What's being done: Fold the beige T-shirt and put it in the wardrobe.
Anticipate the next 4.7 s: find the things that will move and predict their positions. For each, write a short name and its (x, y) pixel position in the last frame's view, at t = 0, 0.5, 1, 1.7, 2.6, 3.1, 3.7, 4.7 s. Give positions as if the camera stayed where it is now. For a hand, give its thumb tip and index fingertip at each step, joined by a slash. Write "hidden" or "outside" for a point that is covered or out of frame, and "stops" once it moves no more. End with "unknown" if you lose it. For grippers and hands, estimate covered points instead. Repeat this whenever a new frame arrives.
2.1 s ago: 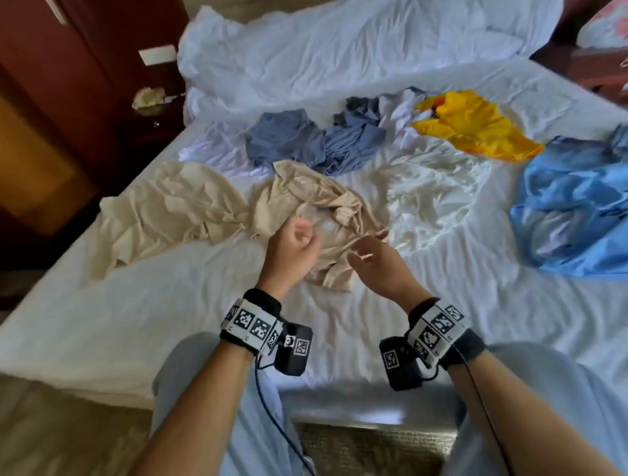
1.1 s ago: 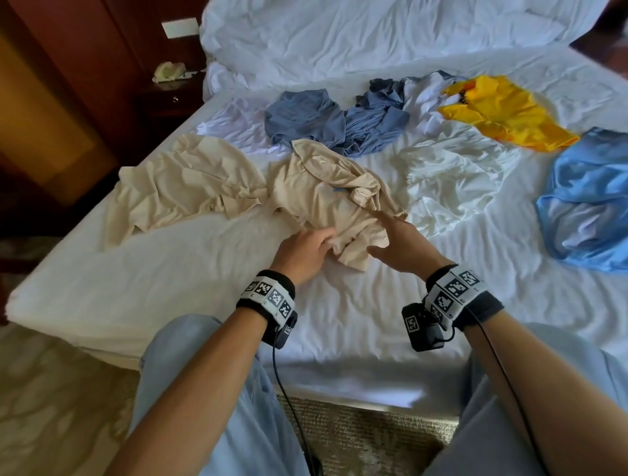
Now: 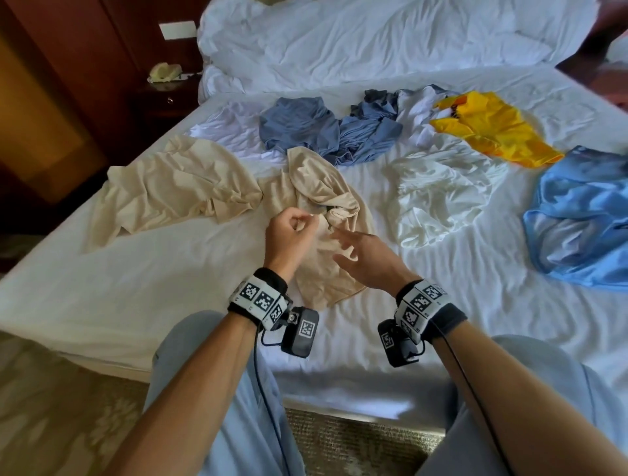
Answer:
beige printed T-shirt: (324, 221) (317, 223) (305, 239) (291, 269) (306, 284) (307, 289) (335, 294) (359, 284)
left hand: (314, 214)/(313, 221) (305, 264)/(310, 263) (275, 255)/(282, 257) (243, 253)/(244, 259) (273, 240)/(266, 248) (254, 245)/(250, 247) (310, 206)/(303, 215) (327, 202)/(318, 211)
right hand: (334, 256)/(329, 235) (328, 260)/(316, 229) (299, 283)/(318, 282) (328, 258)/(338, 243) (323, 250)/(324, 237) (339, 266)/(349, 264) (350, 248)/(357, 245) (412, 235)/(432, 204)

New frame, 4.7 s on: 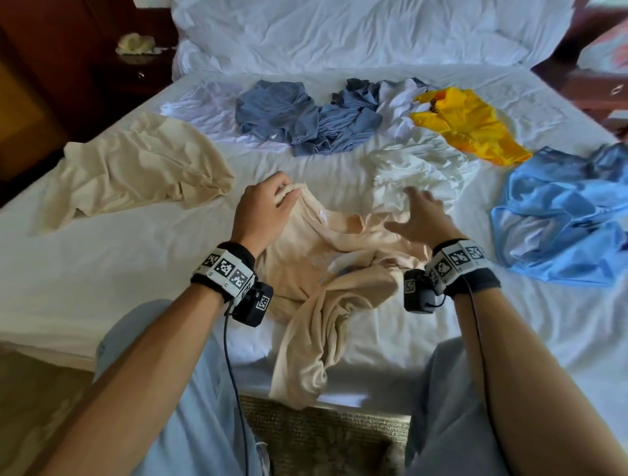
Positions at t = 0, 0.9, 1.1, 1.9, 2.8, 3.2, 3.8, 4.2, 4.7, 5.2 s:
beige printed T-shirt: (329, 275) (321, 274) (323, 271) (333, 259) hidden hidden hidden (311, 332) (318, 312) (345, 306)
left hand: (298, 190)/(288, 198) (297, 192)/(286, 197) (282, 193)/(285, 193) (257, 188)/(261, 209) unknown
right hand: (384, 227)/(405, 197) (362, 222)/(368, 226) (361, 218)/(367, 213) (402, 179)/(406, 184) unknown

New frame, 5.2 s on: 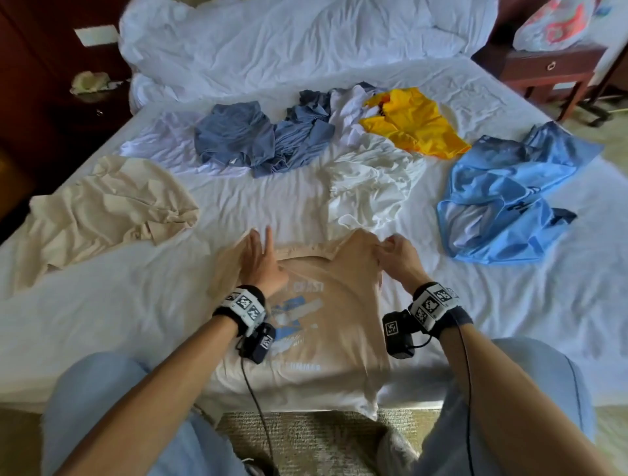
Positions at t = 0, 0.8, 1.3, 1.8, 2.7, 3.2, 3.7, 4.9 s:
beige printed T-shirt: (304, 319) (317, 337) (325, 322) (328, 319) (319, 321) (319, 321) (322, 325) (308, 321)
left hand: (277, 268)/(265, 225) (332, 283)/(330, 265) (347, 272)/(338, 246) (346, 276)/(339, 249) (346, 275)/(338, 249) (350, 275)/(340, 250) (381, 301)/(364, 250) (298, 271)/(284, 249)
right hand: (376, 249)/(381, 250) (348, 277)/(346, 263) (352, 242)/(349, 223) (334, 224)/(345, 209) (342, 220)/(338, 212) (369, 217)/(374, 202) (407, 248)/(412, 252) (320, 263)/(326, 240)

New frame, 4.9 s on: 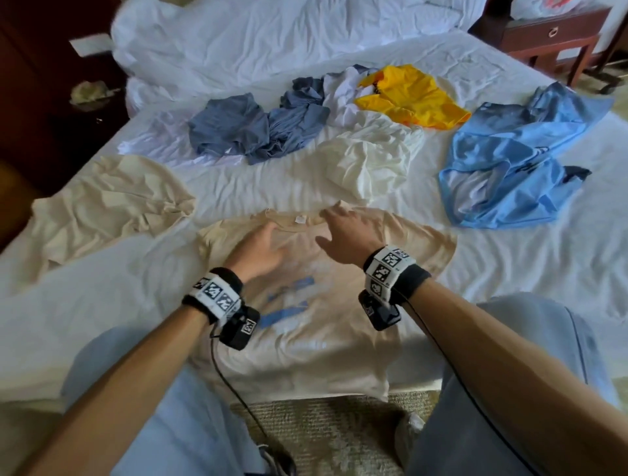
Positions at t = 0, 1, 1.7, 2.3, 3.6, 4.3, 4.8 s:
beige printed T-shirt: (309, 299) (294, 298) (301, 302) (295, 299) (294, 299) (313, 299) (312, 297)
left hand: (295, 247)/(280, 227) (205, 214)/(195, 223) (198, 245)/(185, 239) (198, 241)/(183, 232) (260, 248)/(256, 241) (345, 275)/(350, 249) (404, 280)/(381, 222)
right hand: (317, 237)/(323, 214) (257, 260)/(247, 246) (262, 259)/(241, 248) (258, 261)/(239, 248) (311, 239)/(307, 220) (388, 239)/(403, 234) (409, 243)/(431, 244)

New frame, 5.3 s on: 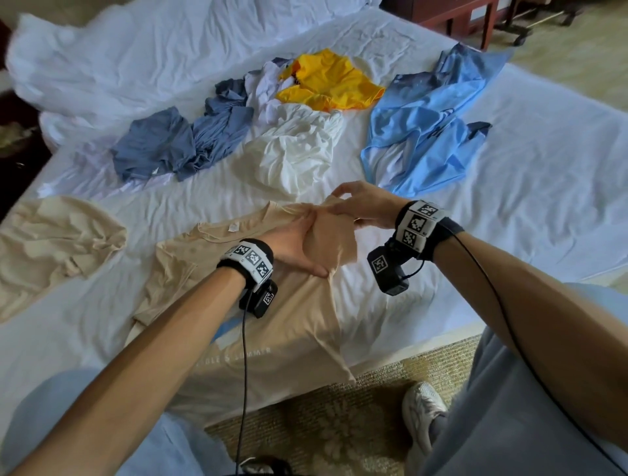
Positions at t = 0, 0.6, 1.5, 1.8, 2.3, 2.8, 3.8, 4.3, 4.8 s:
beige printed T-shirt: (255, 309) (254, 308) (246, 310) (248, 307) (248, 306) (248, 307) (246, 288) (237, 298) (237, 301)
left hand: (327, 276)/(315, 209) (287, 268)/(278, 237) (192, 264)/(185, 261) (196, 263)/(184, 271) (167, 257)/(169, 246) (159, 247)/(164, 249) (137, 230)/(140, 226) (157, 242)/(155, 229) (145, 362)/(147, 363)
right hand: (326, 208)/(328, 203) (292, 236)/(294, 232) (286, 205)/(278, 194) (290, 183)/(293, 151) (302, 212)/(308, 205) (309, 209)/(304, 204) (306, 183)/(307, 185) (284, 210)/(290, 208) (306, 335)/(318, 348)

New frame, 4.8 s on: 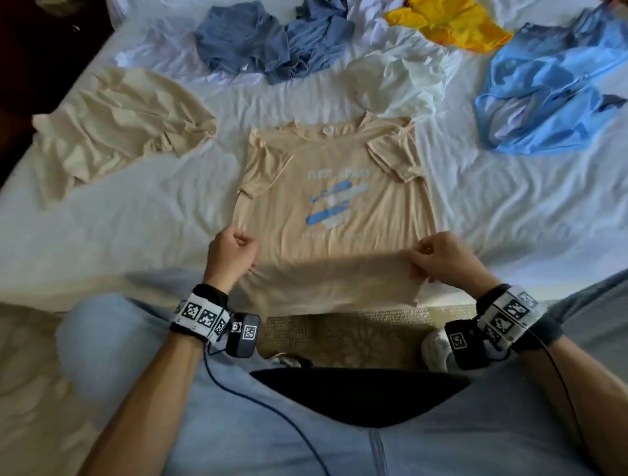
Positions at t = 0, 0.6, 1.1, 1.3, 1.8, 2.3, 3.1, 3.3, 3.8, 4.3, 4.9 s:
beige printed T-shirt: (334, 211) (333, 214) (333, 212) (335, 212) (334, 213) (333, 217) (334, 216) (334, 212) (333, 209) (325, 190) (326, 178)
left hand: (252, 241)/(252, 242) (216, 232)/(214, 237) (235, 238)/(225, 259) (248, 268)/(233, 284) (263, 322)/(252, 301) (235, 320)/(240, 318) (292, 241)/(308, 243) (300, 249)/(301, 235) (302, 208)/(301, 211) (199, 160)/(209, 161) (224, 110)/(226, 112)
right hand: (403, 253)/(411, 266) (436, 234)/(442, 232) (432, 238)/(438, 248) (425, 294)/(444, 298) (407, 305)/(412, 293) (417, 311)/(414, 307) (378, 244)/(363, 236) (380, 255)/(384, 244) (381, 194)/(377, 202) (455, 162)/(453, 158) (424, 117)/(416, 117)

